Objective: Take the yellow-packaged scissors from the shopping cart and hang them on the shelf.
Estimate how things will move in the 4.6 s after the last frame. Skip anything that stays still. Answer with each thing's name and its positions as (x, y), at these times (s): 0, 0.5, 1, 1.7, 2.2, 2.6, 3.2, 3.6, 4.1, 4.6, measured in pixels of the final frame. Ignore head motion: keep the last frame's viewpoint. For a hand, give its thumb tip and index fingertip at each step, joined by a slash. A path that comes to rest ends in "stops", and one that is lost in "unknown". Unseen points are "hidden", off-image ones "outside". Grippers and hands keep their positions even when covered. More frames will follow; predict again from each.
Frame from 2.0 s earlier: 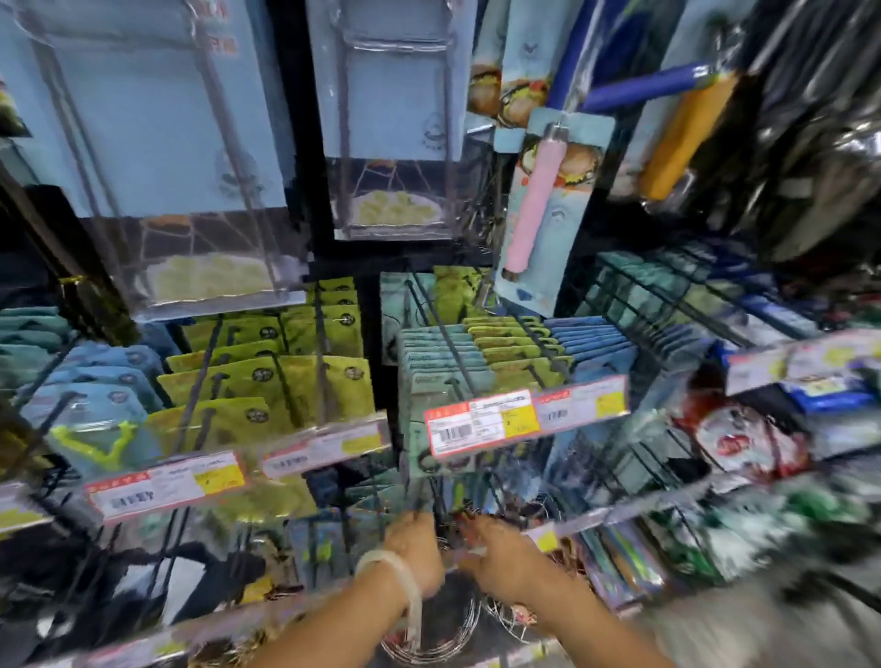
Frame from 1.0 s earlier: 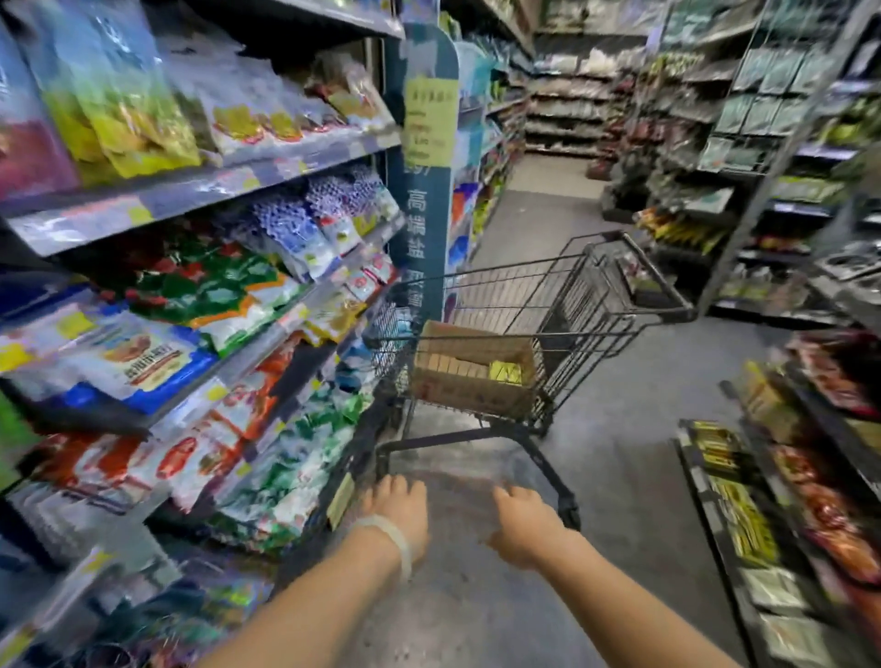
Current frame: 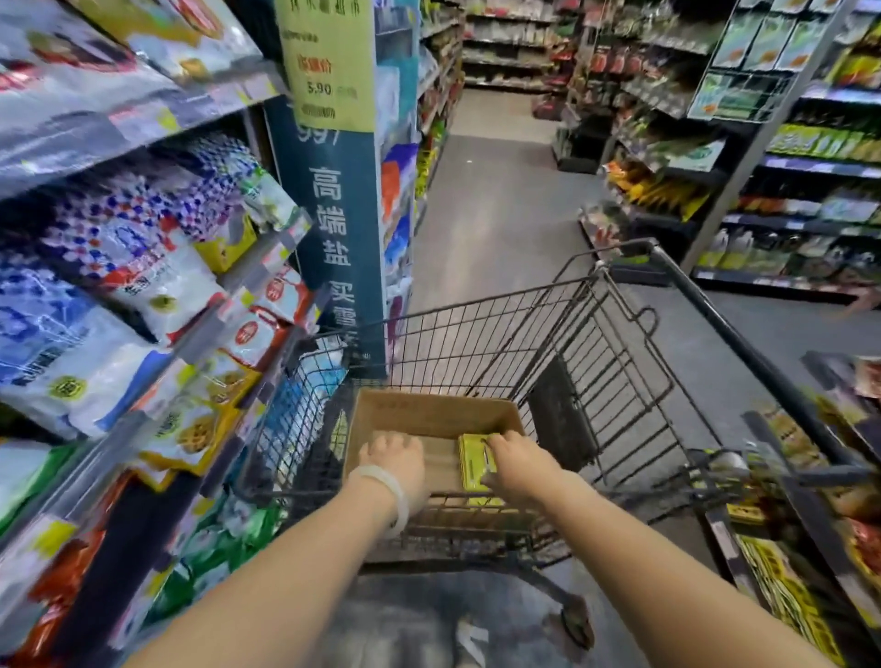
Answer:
yellow-packaged scissors: (479, 466) (479, 466) (483, 458) (442, 467) (431, 469) (420, 451) (375, 409) (243, 547) hidden hidden
yellow-packaged scissors: hidden hidden hidden (479, 422) (469, 430) (469, 422) (446, 337) (379, 432) hidden hidden
left hand: (423, 477)/(411, 433) (449, 437)/(432, 429) (472, 468)/(469, 471) (433, 471)/(433, 468) (413, 468)/(419, 464) (411, 445)/(407, 449) (378, 414)/(365, 419) (254, 561)/(239, 570) unknown
right hand: (480, 474)/(490, 443) (500, 433)/(503, 426) (490, 477)/(499, 470) (476, 475)/(499, 470) (464, 479)/(499, 470) (472, 471)/(486, 468) (446, 405)/(445, 396) (348, 476)/(340, 460) unknown

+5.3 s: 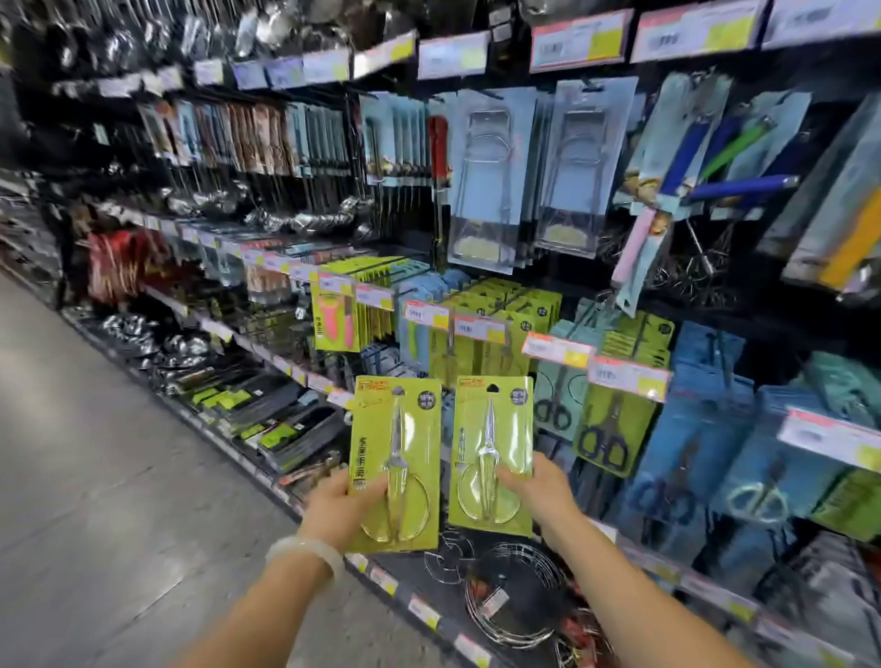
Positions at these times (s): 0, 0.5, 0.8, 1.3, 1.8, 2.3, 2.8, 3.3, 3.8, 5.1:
yellow-packaged scissors: (395, 463) (407, 408) (412, 386) (411, 388) (412, 395) (458, 399) (473, 380) (485, 376) (494, 354) hidden
yellow-packaged scissors: (491, 453) (435, 362) (404, 308) (416, 312) (443, 274) (443, 274) (443, 274) (443, 274) hidden hidden
left hand: (390, 478)/(389, 477) (400, 405)/(393, 413) (403, 382)/(400, 389) (399, 389)/(402, 388) (402, 396)/(410, 392) (453, 395)/(451, 400) (464, 378)/(462, 383) (470, 368)/(459, 370) (473, 411)/(469, 393) outside
right hand: (497, 473)/(501, 462) (468, 420)/(489, 423) (469, 387)/(478, 388) (471, 383)/(506, 394) (492, 382)/(496, 395) (463, 404)/(469, 409) (486, 384)/(489, 385) (496, 374)/(499, 385) (512, 416)/(526, 436) unknown

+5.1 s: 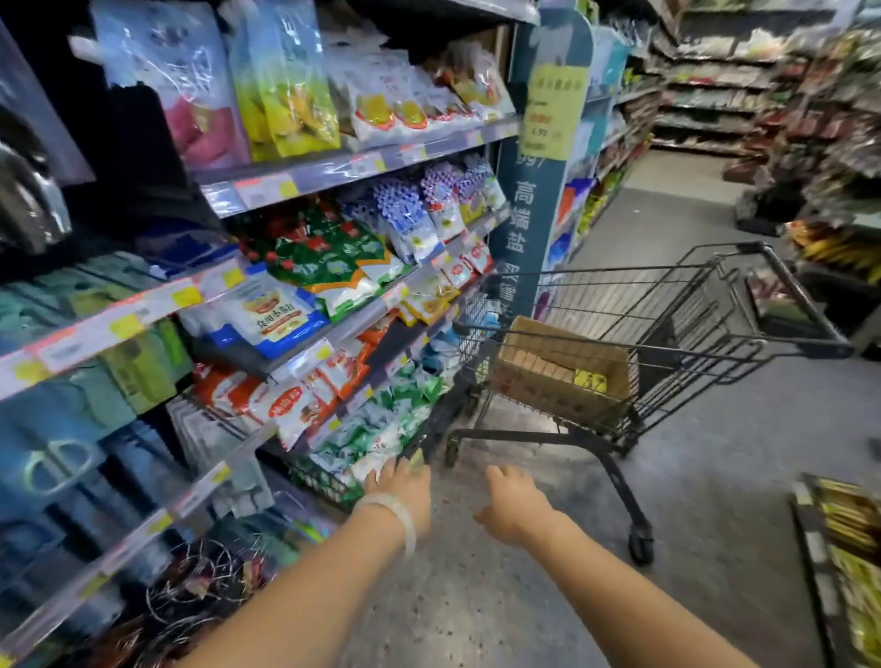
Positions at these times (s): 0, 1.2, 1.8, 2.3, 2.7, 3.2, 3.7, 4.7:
yellow-packaged scissors: (591, 381) (591, 381) (591, 381) (589, 387) (552, 377) (544, 379) (543, 345) (382, 364)
yellow-packaged scissors: hidden hidden hidden hidden (595, 371) (580, 375) (583, 332) (431, 315)
left hand: (418, 503)/(423, 462) (572, 317)/(572, 306) (582, 360)/(572, 353) (590, 385)/(587, 380) (555, 376)/(549, 377) (547, 377)/(538, 379) (541, 340)/(529, 348) (380, 357)/(371, 375)
right hand: (473, 506)/(488, 467) (601, 320)/(610, 316) (602, 368)/(610, 373) (585, 391)/(601, 399) (591, 391)/(600, 398) (575, 394)/(601, 403) (587, 359)/(587, 358) (427, 329)/(427, 325)

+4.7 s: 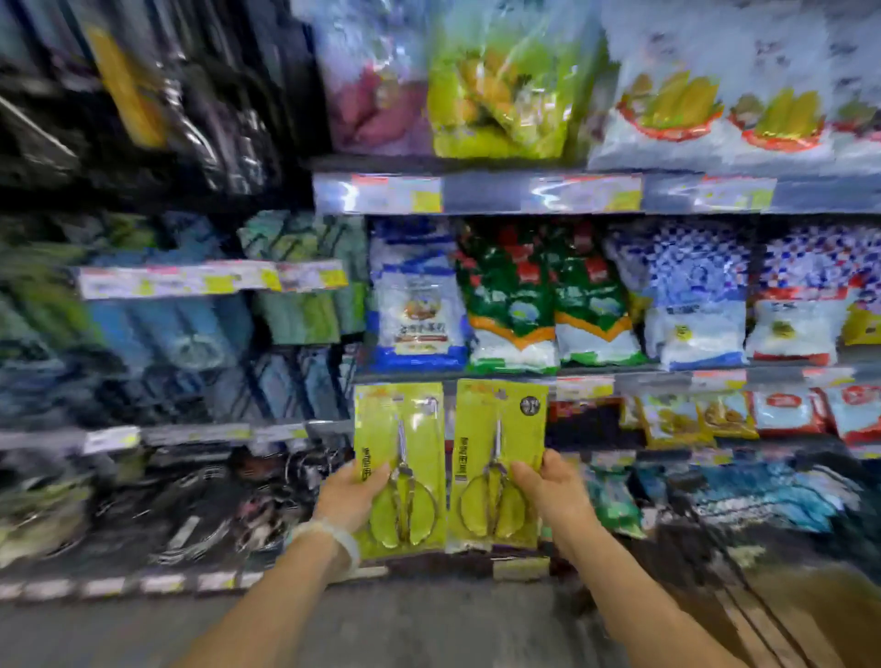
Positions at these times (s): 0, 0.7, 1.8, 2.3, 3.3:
yellow-packaged scissors: (401, 468) outside outside outside outside
yellow-packaged scissors: (498, 464) outside outside outside outside
left hand: (393, 461)/(385, 468) outside outside outside outside
right hand: (511, 470)/(511, 466) outside outside outside outside

